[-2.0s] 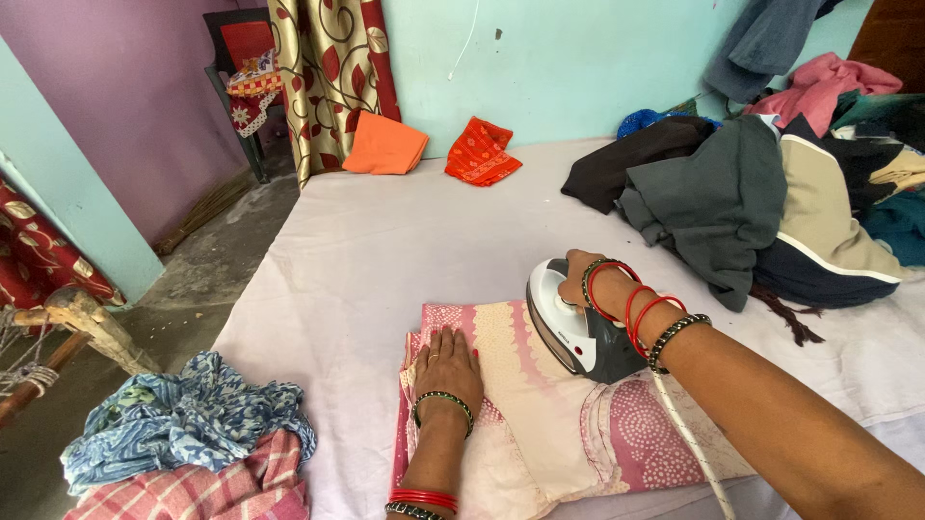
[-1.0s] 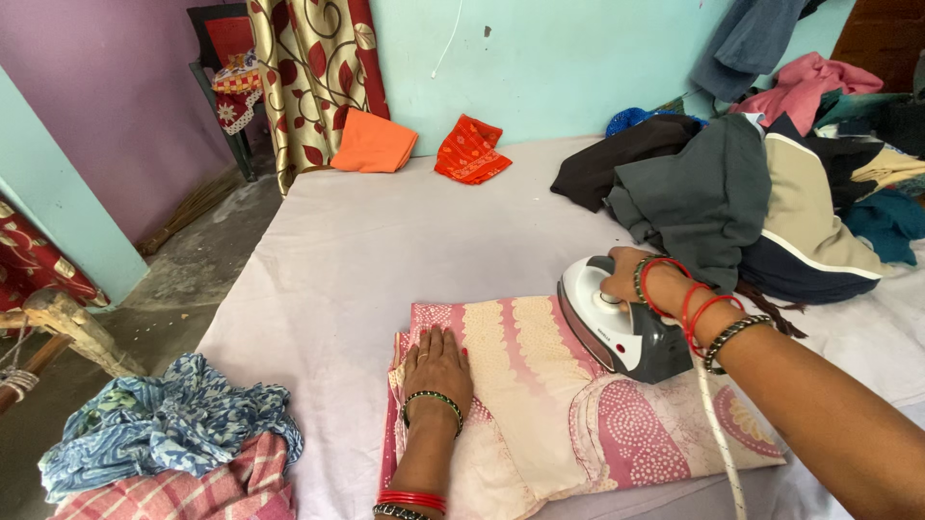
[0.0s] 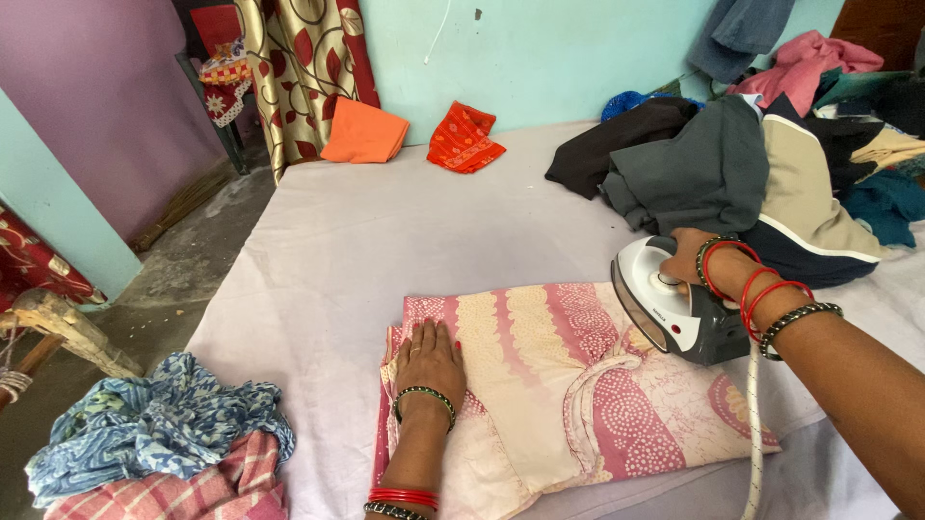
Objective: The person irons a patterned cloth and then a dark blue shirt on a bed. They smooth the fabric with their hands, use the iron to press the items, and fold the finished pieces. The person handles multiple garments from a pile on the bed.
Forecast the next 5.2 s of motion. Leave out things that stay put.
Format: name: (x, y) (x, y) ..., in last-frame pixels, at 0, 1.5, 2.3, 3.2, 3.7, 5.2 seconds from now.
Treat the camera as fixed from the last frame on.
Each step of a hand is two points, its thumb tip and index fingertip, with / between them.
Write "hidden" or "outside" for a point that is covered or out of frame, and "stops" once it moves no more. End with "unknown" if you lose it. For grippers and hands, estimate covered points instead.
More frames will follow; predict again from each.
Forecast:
white and grey electric iron: (675, 302) (677, 328) (705, 353) (579, 412) (491, 366) (637, 429)
left hand: (455, 343)/(437, 321) (510, 346)/(493, 318) (619, 411)/(576, 332) (477, 493)/(445, 413) (468, 498)/(415, 403) (460, 510)/(400, 409)
right hand: (666, 271)/(673, 245) (669, 292)/(671, 276) (693, 312)/(696, 290) (559, 382)/(556, 365) (471, 342)/(471, 327) (634, 407)/(610, 378)

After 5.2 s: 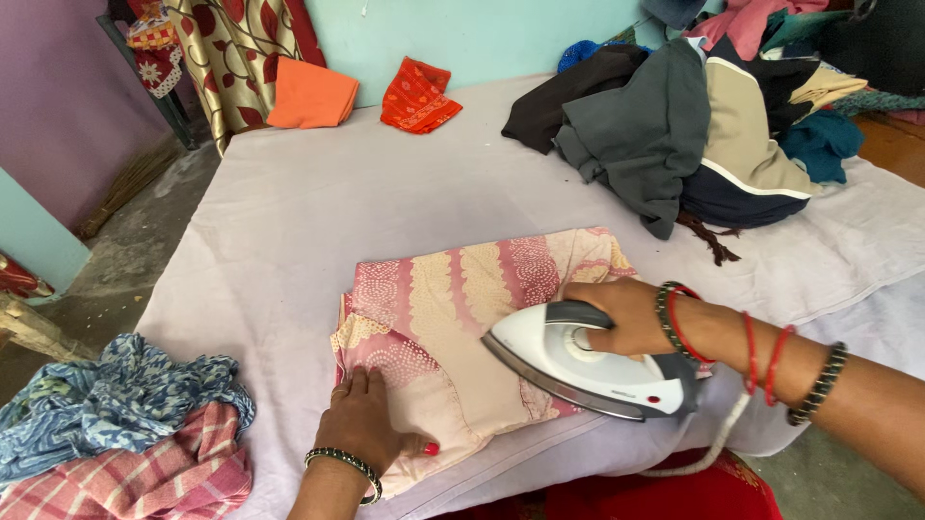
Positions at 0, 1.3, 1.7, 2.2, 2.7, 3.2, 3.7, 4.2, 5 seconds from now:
white and grey electric iron: (593, 363) (742, 285) (746, 276) (755, 280) (770, 286) stops
pink and cream patterned cloth: (491, 347) (491, 347) (491, 347) (500, 338) (500, 342) (557, 315) (596, 314) (586, 317) (586, 322)
left hand: (431, 453)/(368, 368) (371, 370)/(316, 353) (365, 370)/(336, 385) (366, 347)/(358, 353) (372, 341)/(356, 311) (474, 244)/(441, 208) (600, 281)/(584, 245) (589, 357)/(562, 289) (544, 310)/(507, 274)
right hand: (585, 341)/(564, 317) (745, 251)/(754, 234) (766, 248)/(768, 252) (788, 267)/(787, 260) (529, 256)/(501, 251) (553, 252)/(513, 255) (659, 273)/(635, 268) (618, 284)/(622, 242) (614, 276)/(650, 253)

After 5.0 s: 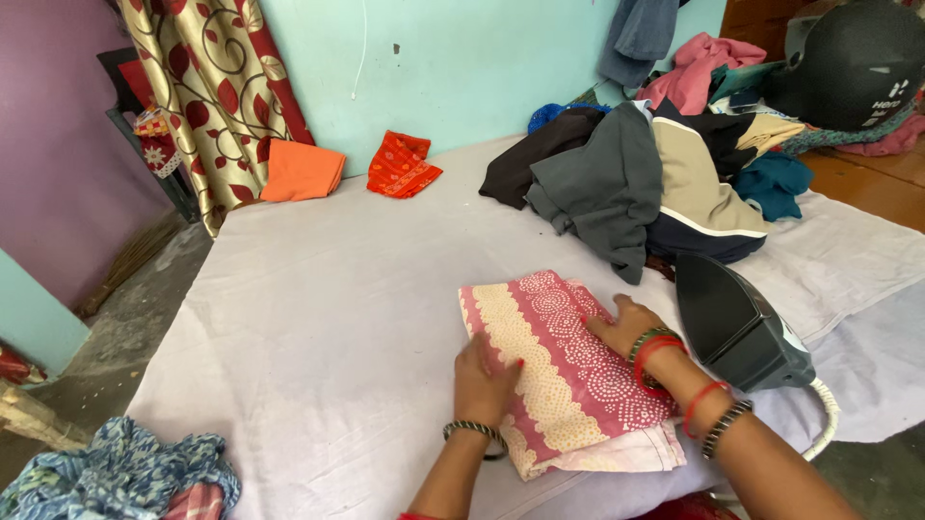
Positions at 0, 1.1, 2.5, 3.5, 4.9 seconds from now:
pink and cream patterned cloth: (564, 373) (279, 330) (198, 360) stops
dark grey-green garment: (603, 185) (603, 185) (603, 185) (589, 177) (792, 235)
left hand: (520, 363)/(483, 330) (213, 310)/(192, 278) (177, 450)/(176, 408) (452, 362)/(451, 341) (466, 357)/(464, 330)
right hand: (588, 324)/(620, 299) (328, 313)/(334, 297) (426, 390)/(427, 363) (577, 242)/(566, 233) (776, 245)/(785, 231)

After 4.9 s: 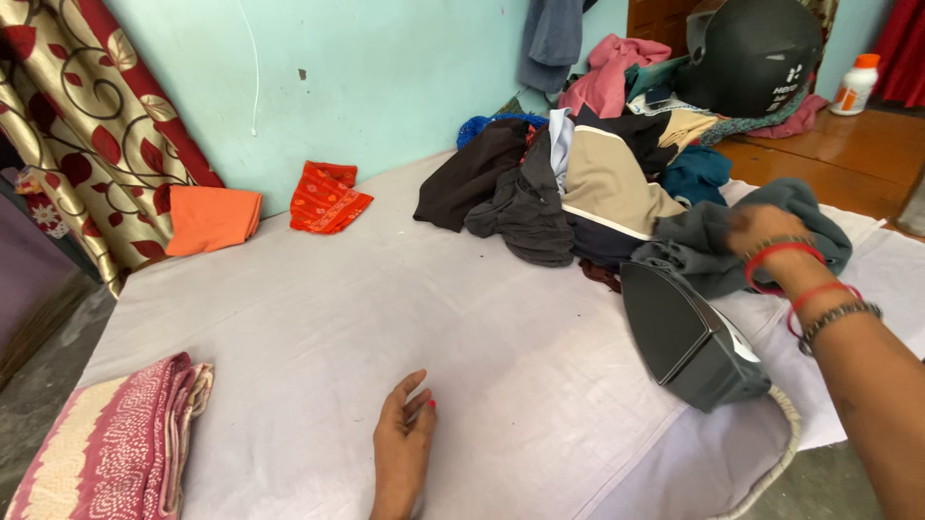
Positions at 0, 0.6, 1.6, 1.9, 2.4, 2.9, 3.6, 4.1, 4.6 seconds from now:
dark grey-green garment: (744, 238) (731, 266) stops
navy shirt with beige sleeves: (610, 195) (592, 190) (374, 292) (375, 458) (416, 436) (416, 436) (416, 436) (392, 426) (419, 449)
left hand: (426, 409)/(421, 376) (399, 396)/(399, 372) (396, 376)/(352, 343) (352, 463)/(332, 481) outside outside outside (343, 491)/(337, 484) (130, 487)/(147, 519)
right hand: (726, 240)/(732, 224) (623, 230)/(618, 222) (430, 161)/(407, 131) (452, 385)/(439, 352) (476, 428)/(464, 390) (477, 435)/(463, 395) (517, 449)/(488, 402) (536, 339)/(534, 329) (507, 313)/(506, 288)

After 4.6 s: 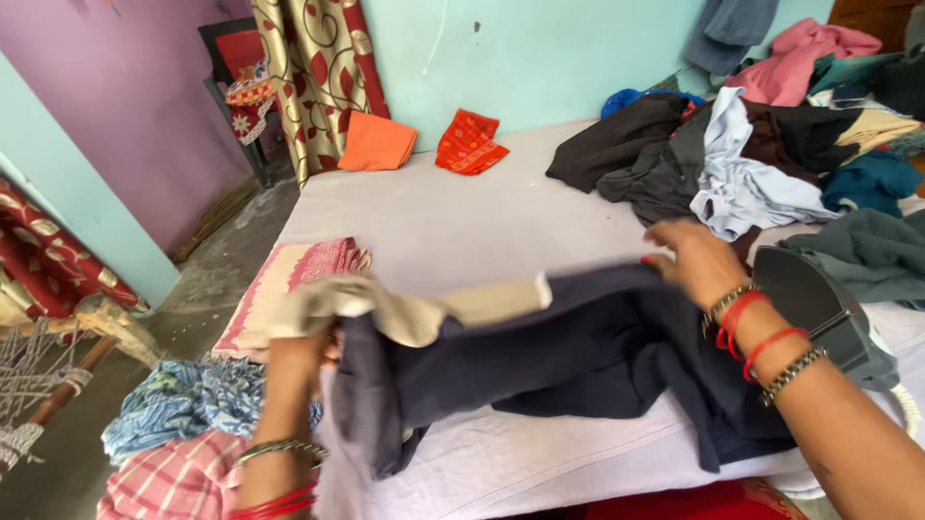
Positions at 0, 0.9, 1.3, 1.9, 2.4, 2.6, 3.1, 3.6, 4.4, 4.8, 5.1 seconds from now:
navy shirt with beige sleeves: (535, 354) (545, 366) (501, 290) (516, 303) (532, 297) (525, 300) (518, 263) (503, 287) (500, 296) (505, 310) (507, 307)
left hand: (328, 315)/(334, 341) (329, 355)/(314, 336) (304, 325)/(291, 277) (383, 381)/(350, 362) (358, 329)/(344, 316) (443, 387)/(428, 352) (299, 329)/(301, 320) (300, 332)/(309, 340) (313, 441)/(315, 420) (318, 509)/(332, 502) (413, 409)/(422, 383)
right hand: (643, 257)/(647, 235) (727, 323)/(719, 295) (837, 104)/(852, 89) (662, 323)/(643, 272) (698, 320)/(669, 290) (688, 309)/(674, 290) (713, 291)/(694, 268) (699, 260)/(683, 256) (747, 314)/(726, 301) (765, 331)/(761, 331) (628, 341)/(620, 315)

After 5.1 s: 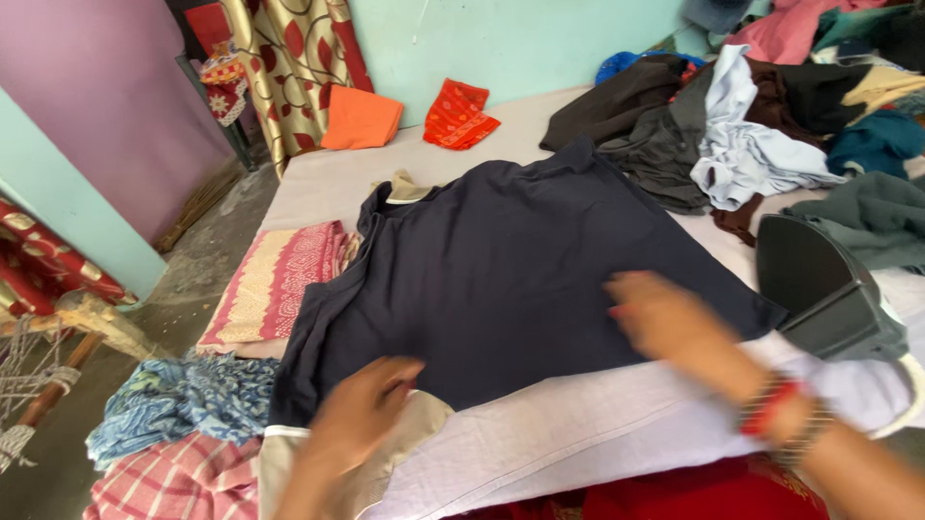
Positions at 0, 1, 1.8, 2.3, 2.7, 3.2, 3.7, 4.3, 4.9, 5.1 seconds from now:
pink and cream patterned cloth: (275, 285) (275, 285) (275, 285) (275, 285) (250, 277) (242, 268) (176, 223) (386, 319) (387, 311) (352, 250)
left hand: (406, 399)/(414, 372) (324, 299)/(297, 295) (296, 303)/(282, 299) (245, 317)/(205, 318) (226, 321)/(192, 347) (235, 301)/(216, 303) (197, 213)/(178, 192) (316, 282)/(314, 286) (342, 347)/(306, 292) (307, 275)/(263, 222)
right hand: (625, 318)/(615, 291) (531, 320)/(526, 293) (514, 327)/(505, 299) (507, 327)/(499, 299) (484, 322)/(480, 293) (479, 318)/(478, 290) (428, 291)/(426, 260) (458, 281)/(452, 279) (477, 306)/(472, 278) (444, 242)/(433, 219)

